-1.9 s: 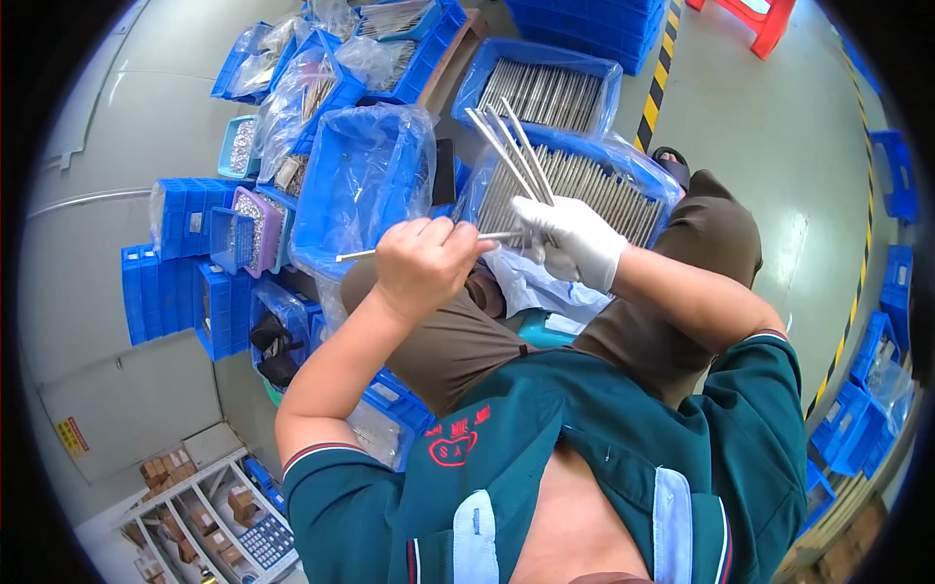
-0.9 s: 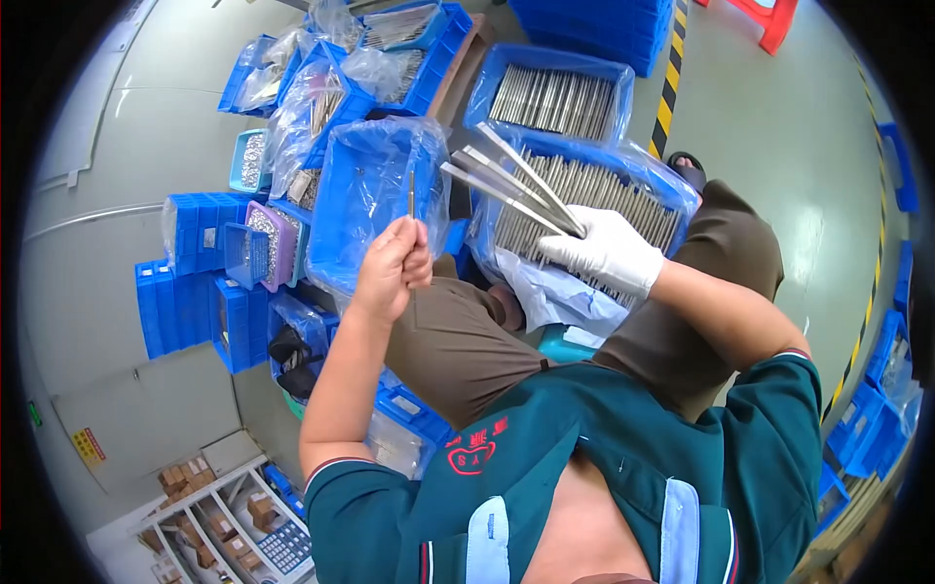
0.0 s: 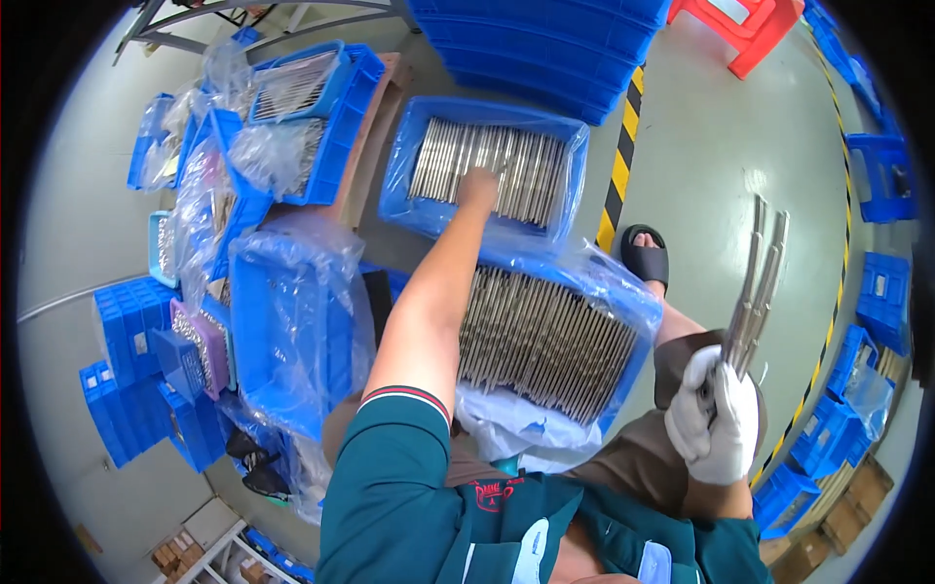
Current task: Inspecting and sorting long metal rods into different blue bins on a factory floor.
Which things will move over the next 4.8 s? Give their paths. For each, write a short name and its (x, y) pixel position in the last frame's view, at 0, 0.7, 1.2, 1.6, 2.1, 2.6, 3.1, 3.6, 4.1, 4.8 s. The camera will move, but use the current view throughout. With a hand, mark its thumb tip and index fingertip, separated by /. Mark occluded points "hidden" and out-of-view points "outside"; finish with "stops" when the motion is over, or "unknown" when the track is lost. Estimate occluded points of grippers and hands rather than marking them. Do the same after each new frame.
bunch of metal rods: (752, 304) (718, 297) (548, 309) (448, 368) (454, 364) (462, 377) (460, 384) (466, 383) (455, 398) (455, 404)
small metal ring gauge: hidden hidden hidden hidden (343, 373) (367, 402) (335, 396) (375, 406) (352, 398) (388, 412)
left hand: (471, 175)/(473, 178) (477, 171)/(475, 162) (509, 346)/(527, 361) (470, 393)/(492, 392) (321, 384)/(347, 350) (368, 413)/(373, 378) (325, 406)/(332, 374) (381, 423)/(379, 387) (345, 406)/(352, 379) (402, 424)/(402, 393)
right hand: (727, 359)/(692, 382) (687, 366)/(660, 383) (533, 384)/(541, 353) (475, 420)/(490, 387) (490, 410)/(506, 389) (496, 419)/(502, 398) (499, 421)/(511, 397) (501, 419)/(519, 402) (493, 425)/(509, 404) (488, 433)/(507, 411)

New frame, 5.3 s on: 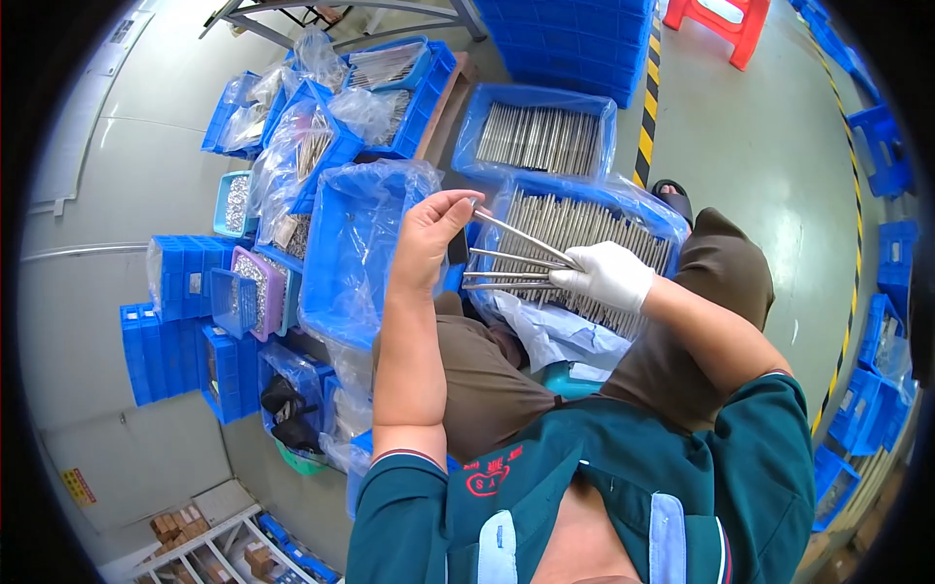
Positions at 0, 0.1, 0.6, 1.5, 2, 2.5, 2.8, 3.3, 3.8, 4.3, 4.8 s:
bunch of metal rods: (526, 263) (526, 263) (534, 265) (577, 146) (574, 149) hidden hidden hidden hidden hidden hidden
small metal ring gauge: (473, 207) (473, 207) (449, 199) (429, 198) (425, 191) (428, 195) (427, 204) (438, 184) (396, 218) (384, 222) (364, 223)
left hand: (469, 202)/(479, 195) (471, 204)/(481, 198) (444, 194)/(450, 188) (421, 194)/(435, 189) (415, 184)/(437, 192) (415, 189)/(437, 190) (409, 191)/(434, 189) (390, 216)/(408, 214) (383, 211)/(401, 212) (371, 213)/(390, 213) (352, 218)/(369, 218)
right hand: (553, 277)/(571, 273) (555, 277)/(572, 273) (560, 277)/(572, 277) (569, 154)/(566, 160) (570, 150)/(576, 154) (583, 140)/(591, 139) (564, 138)/(572, 137) (597, 254)/(609, 256) (600, 256)/(607, 261) (538, 232)/(555, 222) (515, 215)/(540, 196)

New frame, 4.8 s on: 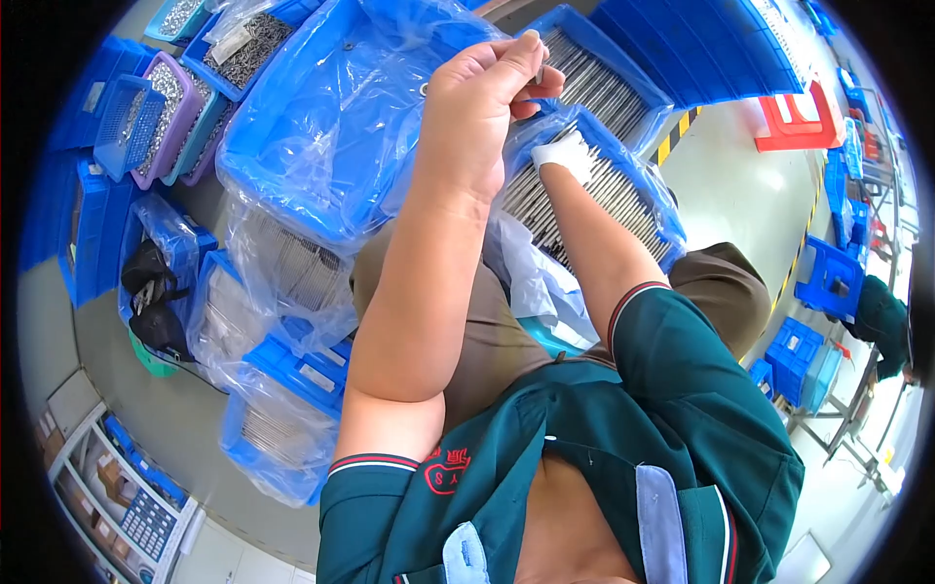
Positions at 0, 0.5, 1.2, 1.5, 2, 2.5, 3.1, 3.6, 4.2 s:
small metal ring gauge: (539, 61) (534, 67) (549, 61) (550, 58) (535, 65) (585, 123) (615, 136) (641, 148) hidden
bunch of metal rods: hidden hidden hidden hidden (562, 177) (664, 172) (780, 181) (728, 176) (700, 196)
left hand: (533, 41)/(546, 60) (530, 42)/(542, 60) (544, 40)/(556, 59) (538, 31)/(554, 51) (525, 41)/(542, 58) (579, 99)/(594, 120) (670, 116)/(706, 139) (652, 127)/(658, 121) (696, 151)/(695, 140)
right hand: (543, 142)/(575, 139) (563, 154)/(588, 147) (570, 154)/(584, 159) (572, 154)/(583, 162) (565, 156)/(564, 162) (736, 158)/(721, 163) (767, 176)/(735, 161) (737, 200)/(693, 204) (715, 217)/(665, 225)

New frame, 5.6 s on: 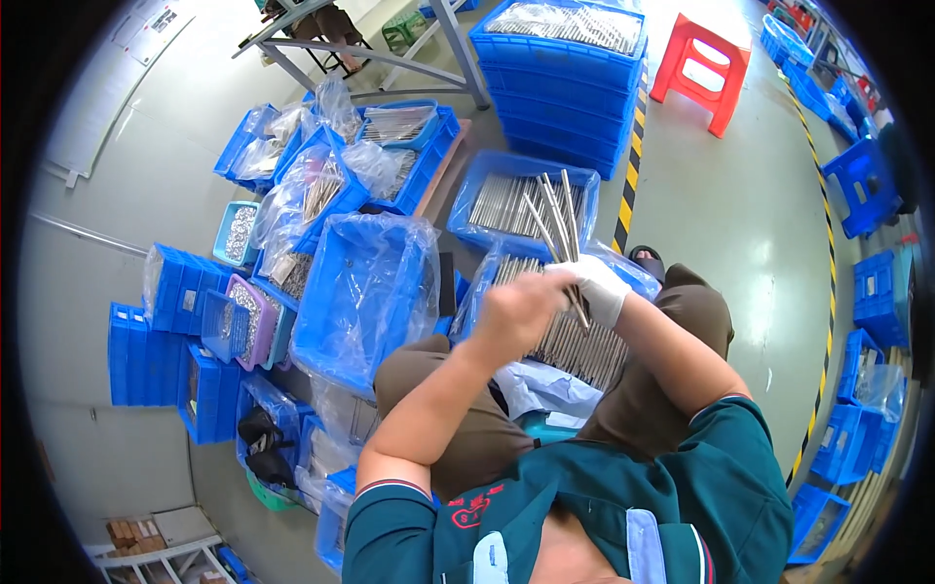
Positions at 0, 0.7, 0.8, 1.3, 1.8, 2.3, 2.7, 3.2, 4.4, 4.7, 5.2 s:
small metal ring gauge: hidden hidden hidden hidden (531, 276) (529, 269) (500, 258) (455, 243) (449, 246) (452, 252) (452, 260)
bunch of metal rods: (562, 244) (525, 312) (539, 279) (581, 233) (607, 203) (555, 189) (549, 221) (538, 235) (522, 269) (518, 271) (520, 278)
single metal rod: hidden (499, 286) (453, 251) (563, 221) hidden hidden hidden hidden hidden hidden hidden
left hand: (549, 292)/(562, 274) (448, 257)/(442, 268) (417, 244)/(418, 265) (560, 272)/(559, 297) (502, 236)/(532, 253) (513, 235)/(519, 239) (449, 214)/(458, 216) (438, 229)/(460, 236) (435, 237)/(449, 242) (445, 244)/(460, 249) (452, 256)/(458, 249)
right hand: (549, 270)/(552, 282) (548, 336)/(559, 334) (552, 309)/(565, 313) (567, 227)/(557, 241) (594, 194)/(588, 197) (539, 235)/(541, 244) (564, 267)/(566, 274) (566, 275)/(570, 269) (556, 291)/(561, 294) (555, 295)/(558, 297) (553, 299)/(555, 304)

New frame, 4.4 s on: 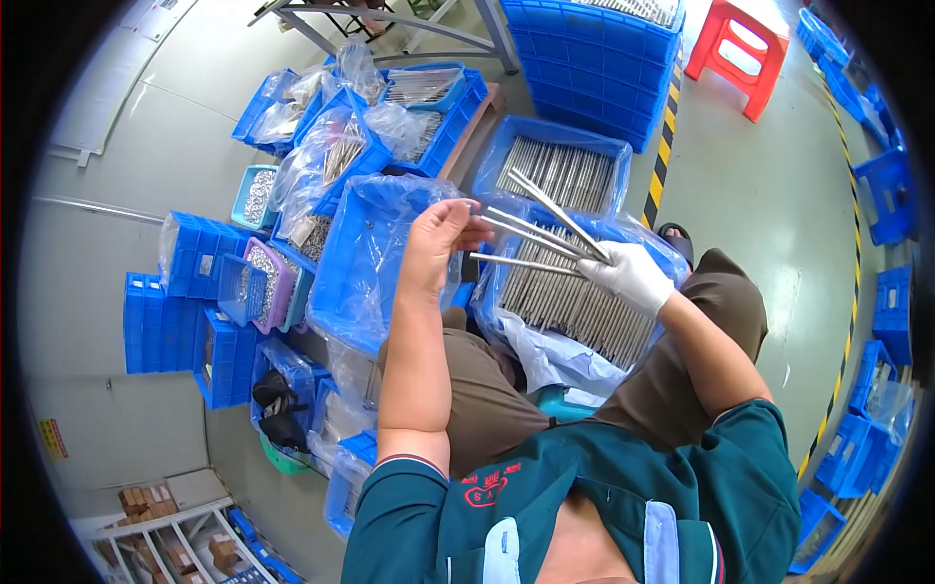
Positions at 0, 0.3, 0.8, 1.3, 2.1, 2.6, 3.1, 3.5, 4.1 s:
small metal ring gauge: (472, 210) (475, 217) (474, 225) (479, 218) (478, 222) (497, 232) (470, 214) (475, 223) (482, 230)
bunch of metal rods: (548, 238) (543, 240) (545, 248) (546, 251) (544, 249) (542, 252) (532, 282) (535, 283) (530, 296)
left hand: (457, 201)/(472, 206) (468, 209)/(483, 214) (474, 221)/(481, 214) (476, 218)/(488, 214) (479, 225)/(486, 212) (500, 239)/(503, 222) (461, 207)/(477, 211) (473, 220)/(485, 213) (481, 234)/(489, 226)
right hand: (583, 263)/(587, 267) (581, 267)/(584, 270) (579, 272)/(581, 277) (576, 266)/(584, 279) (577, 270)/(585, 272) (575, 273)/(586, 278) (565, 285)/(573, 316) (567, 289)/(574, 321) (559, 303)/(565, 326)

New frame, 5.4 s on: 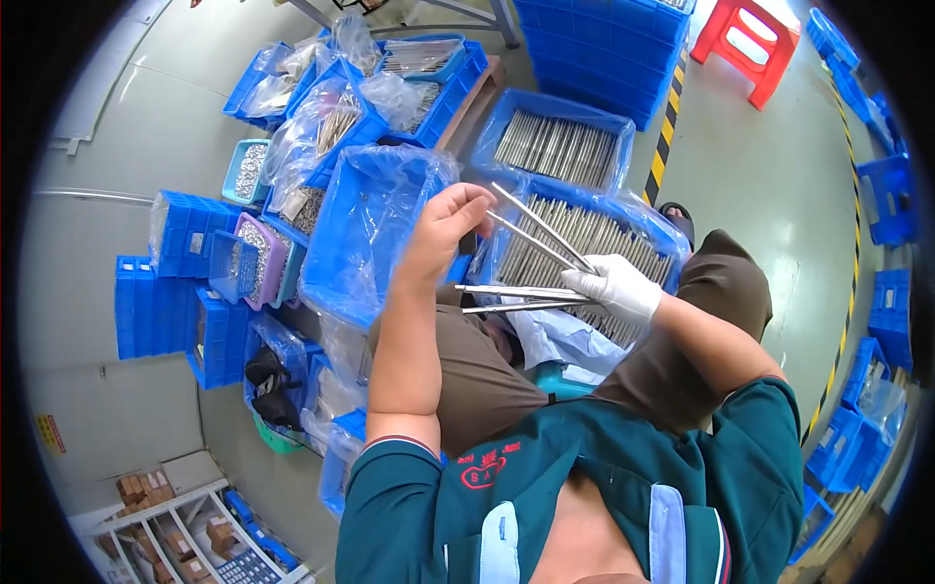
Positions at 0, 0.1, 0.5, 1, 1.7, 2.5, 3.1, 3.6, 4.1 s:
small metal ring gauge: (484, 209) (480, 204) (489, 217) (501, 233) (486, 228) (492, 225) hidden hidden hidden
bunch of metal rods: (538, 279) (540, 275) (531, 276) (540, 292) (532, 308) (539, 272) (540, 263) (548, 250) (575, 213)
single metal rod: hidden hidden hidden hidden hidden hidden (533, 244) (312, 187) (335, 139)
left hand: (483, 201)/(492, 202) (476, 203)/(490, 196) (516, 228)/(512, 225) (479, 232)/(488, 216) (483, 233)/(494, 217) (483, 212)/(499, 219) (490, 202)/(496, 214) (279, 209)/(290, 214) (316, 152)/(323, 154)
right hand: (564, 275)/(574, 292) (567, 278)/(576, 299) (560, 282)/(575, 300) (564, 299)/(576, 321) (556, 308)/(566, 335) (565, 285)/(581, 305) (573, 275)/(575, 311) (565, 279)/(581, 291) (584, 238)/(593, 246)

